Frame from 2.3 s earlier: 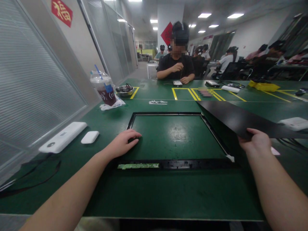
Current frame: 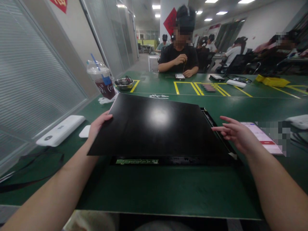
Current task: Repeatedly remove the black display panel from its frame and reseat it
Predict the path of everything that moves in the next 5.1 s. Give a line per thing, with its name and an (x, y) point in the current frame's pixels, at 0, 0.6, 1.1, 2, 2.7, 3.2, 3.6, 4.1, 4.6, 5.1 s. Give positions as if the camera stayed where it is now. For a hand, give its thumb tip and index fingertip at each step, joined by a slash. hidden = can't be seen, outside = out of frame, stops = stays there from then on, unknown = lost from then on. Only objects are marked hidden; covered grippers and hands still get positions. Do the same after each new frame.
black display panel: (159, 127) (165, 129) (168, 131) (169, 130) stops
left hand: (114, 115)/(116, 109) (121, 120)/(122, 114) (128, 123)/(130, 118) (129, 121)/(131, 116) (128, 121)/(131, 117) (130, 121)/(131, 118) (132, 123)/(131, 119) (131, 124)/(131, 120) (132, 123)/(131, 119) (135, 128)/(132, 122)
right hand: (221, 126)/(219, 118) (222, 123)/(220, 120) (222, 123)/(221, 121) (220, 126)/(219, 125) (216, 128)/(217, 126) (216, 129)/(216, 127) (216, 129)/(216, 127) (216, 128)/(216, 127) (212, 133)/(209, 128) (211, 134)/(208, 128)

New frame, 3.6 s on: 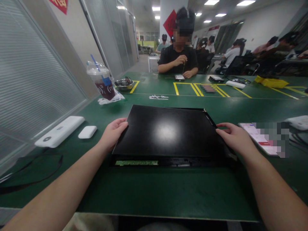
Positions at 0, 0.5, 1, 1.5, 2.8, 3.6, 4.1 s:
left hand: (132, 124)/(131, 120) (131, 125)/(131, 121) (132, 124)/(131, 120) (135, 129)/(131, 123) (135, 131)/(131, 123) (142, 154)/(148, 138) (143, 156)/(150, 142)
right hand: (216, 130)/(216, 128) (215, 129)/(216, 128) (212, 134)/(208, 129) (211, 135)/(208, 129) stops

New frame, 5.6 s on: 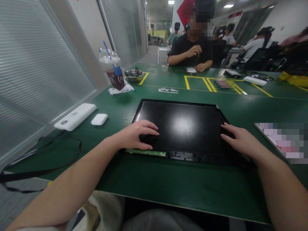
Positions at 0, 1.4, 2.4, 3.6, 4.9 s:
black display panel: (180, 127) (180, 127) (180, 126) (180, 128) (175, 131)
left hand: (152, 147)/(160, 137) (152, 147)/(160, 139) (146, 149)/(157, 132) (141, 118)/(139, 110) (132, 120)/(134, 116)

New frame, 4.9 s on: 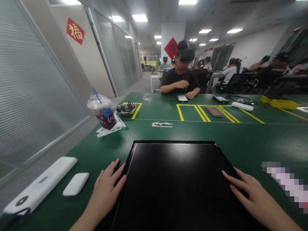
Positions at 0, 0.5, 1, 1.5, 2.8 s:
black display panel: (176, 185) (176, 181) (177, 181) (176, 179) (182, 177)
left hand: (122, 175)/(126, 164) (123, 174)/(126, 163) (125, 171)/(128, 158) (130, 175)/(126, 154) (133, 185)/(129, 171)
right hand: (231, 184)/(223, 173) (228, 183)/(222, 171) (229, 180)/(222, 168) (228, 180)/(222, 167) (234, 173)/(233, 166)

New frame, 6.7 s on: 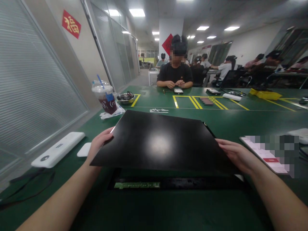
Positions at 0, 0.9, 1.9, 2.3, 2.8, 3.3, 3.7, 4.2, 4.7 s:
black display panel: (165, 141) (163, 145) (169, 145) (169, 145) (170, 146) stops
right hand: (217, 146)/(212, 141) (220, 142)/(219, 140) (223, 142)/(222, 140) (220, 145)/(220, 143) stops

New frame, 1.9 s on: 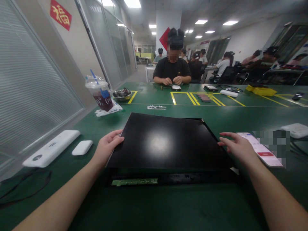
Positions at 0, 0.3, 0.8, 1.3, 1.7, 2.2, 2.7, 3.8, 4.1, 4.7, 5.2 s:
left hand: (126, 138)/(125, 132) (126, 140)/(125, 134) (130, 142)/(128, 135) (129, 142)/(127, 136) (129, 143)/(127, 137) (130, 143)/(128, 136) (129, 143)/(127, 137) (130, 143)/(127, 138) (131, 143)/(127, 138) (132, 143)/(127, 141) (132, 143)/(127, 141)
right hand: (219, 138)/(219, 136) (217, 140)/(217, 139) (216, 141)/(215, 140) (216, 141)/(215, 140) (217, 141)/(215, 140) (217, 141)/(215, 141) (218, 141)/(216, 140) (219, 141)/(217, 141) (215, 144)/(214, 143) stops

